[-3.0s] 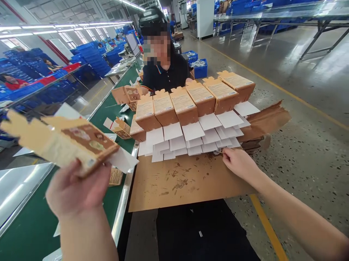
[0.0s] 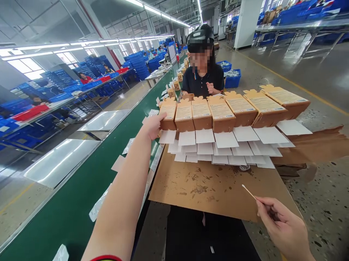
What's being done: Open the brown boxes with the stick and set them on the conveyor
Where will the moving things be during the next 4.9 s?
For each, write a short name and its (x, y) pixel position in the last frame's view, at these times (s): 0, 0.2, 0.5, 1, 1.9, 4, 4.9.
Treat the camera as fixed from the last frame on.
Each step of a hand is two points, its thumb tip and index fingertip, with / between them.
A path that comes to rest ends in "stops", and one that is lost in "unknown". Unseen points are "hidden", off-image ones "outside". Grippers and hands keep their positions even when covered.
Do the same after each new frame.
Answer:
thin wooden stick: (249, 192) (232, 194) (203, 197) (206, 193) (231, 191) (217, 198) (236, 192)
brown box: (167, 115) (139, 115) (172, 172) (177, 181) (120, 183) (159, 120) (159, 120)
left hand: (167, 111)/(165, 113) (147, 123)/(147, 119) (177, 178)/(171, 173) (187, 189)/(171, 180) (136, 186)/(111, 187) unknown

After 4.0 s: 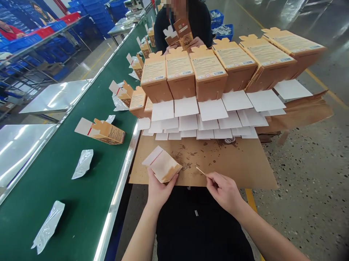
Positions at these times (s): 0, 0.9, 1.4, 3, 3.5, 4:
thin wooden stick: (202, 172) (220, 164) (239, 150) (198, 170) (213, 168) (220, 165)
brown box: hidden (88, 166) (101, 117) stops
brown box: (138, 102) (138, 102) hidden (162, 168) (127, 167) (116, 110)
right hand: (209, 178)/(206, 186) (226, 170)/(223, 174) (244, 158)/(240, 160) (205, 176)/(199, 180) (219, 173)/(214, 178) (225, 169)/(222, 173)

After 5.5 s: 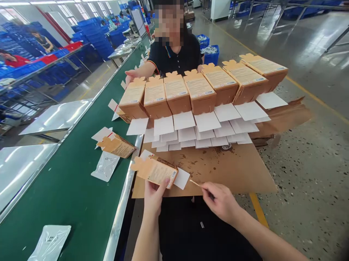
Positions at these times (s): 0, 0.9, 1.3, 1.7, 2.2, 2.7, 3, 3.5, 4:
thin wooden stick: (196, 183) (208, 180) (215, 176) (220, 172) (229, 169) (229, 148) (229, 149) (192, 185) (199, 180)
brown box: (156, 172) (172, 179) (96, 192) (118, 108) stops
brown box: (134, 100) (134, 100) (134, 100) (134, 100) (137, 99) (110, 165) (155, 173) (158, 168) (169, 179)
left hand: (168, 177)/(159, 171) (180, 183)/(166, 178) (124, 181)/(95, 183) (103, 185)/(68, 190) (137, 95)/(138, 97) (116, 172)/(112, 149) (162, 179)/(157, 170) (167, 171)/(158, 166) (179, 182)/(161, 177)
right hand: (204, 188)/(199, 194) (214, 184)/(212, 192) (221, 180)/(218, 185) (225, 176)/(221, 181) (235, 173)/(231, 177) (235, 154)/(235, 159) (233, 150)/(235, 154) (200, 188)/(195, 195) (206, 185)/(203, 191)

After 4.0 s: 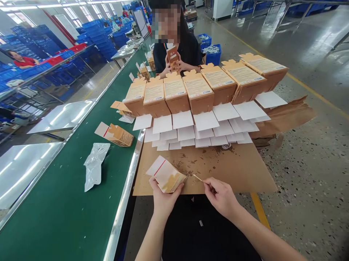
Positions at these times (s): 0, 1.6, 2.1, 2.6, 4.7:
thin wooden stick: (198, 178) (225, 168) (236, 154) (229, 146) (224, 171)
brown box: (169, 178) (120, 112) stops
brown box: (135, 96) (135, 96) (90, 113) (149, 175) (93, 175)
left hand: (179, 181)/(161, 175) (107, 105)/(109, 110) (104, 123)/(104, 112) (161, 178)/(151, 171) (116, 166)/(100, 168)
right hand: (206, 184)/(202, 190) (232, 175)/(228, 178) (241, 160)/(239, 164) (232, 151)/(236, 156) (229, 176)/(226, 179)

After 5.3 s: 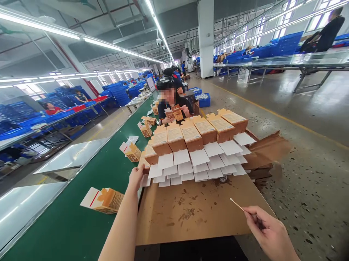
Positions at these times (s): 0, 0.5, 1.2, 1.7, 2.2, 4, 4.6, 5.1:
thin wooden stick: (237, 205) (232, 183) (196, 223) (200, 218) (208, 218) (235, 186) (228, 178) (192, 222)
brown box: (144, 162) (136, 211) (164, 204) (172, 214) hidden (128, 173) stops
brown box: (151, 153) (151, 153) (151, 153) (151, 153) (151, 153) (128, 169) (161, 203) (164, 204)
left hand: (145, 162)/(143, 166) (144, 219)/(137, 205) (175, 215)/(163, 207) (182, 222)/(165, 214) unknown
right hand: (243, 212)/(240, 215) (239, 189)/(242, 196) (208, 227)/(206, 239) (209, 224)/(206, 234) (215, 224)/(214, 235) (240, 192)/(241, 198) (233, 180)/(235, 185) (202, 227)/(200, 238)

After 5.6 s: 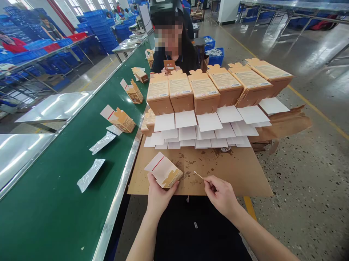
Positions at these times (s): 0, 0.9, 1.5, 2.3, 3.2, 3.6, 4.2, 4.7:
thin wooden stick: (200, 176) (215, 171) (214, 172) (177, 186) (208, 179) (214, 174) (220, 181) (215, 171)
brown box: (166, 173) (86, 181) (92, 129) stops
brown box: hidden (144, 114) (143, 113) (154, 164) (108, 178) (70, 172) stops
brown box: hidden hidden hidden (146, 123) (146, 123) (146, 123) (143, 114) (125, 121)
left hand: (176, 180)/(159, 173) (109, 182)/(78, 189) (141, 110)/(140, 115) (164, 173)/(155, 167) (132, 175)/(108, 178) (101, 182)/(74, 192) (136, 115)/(132, 115) (132, 131)/(120, 125)
right hand: (204, 181)/(202, 188) (220, 176)/(217, 179) (219, 177)/(216, 180) (182, 189)/(183, 198) (213, 183)/(210, 188) (217, 180)/(216, 183) (225, 186)/(223, 190) (221, 177)/(217, 180)

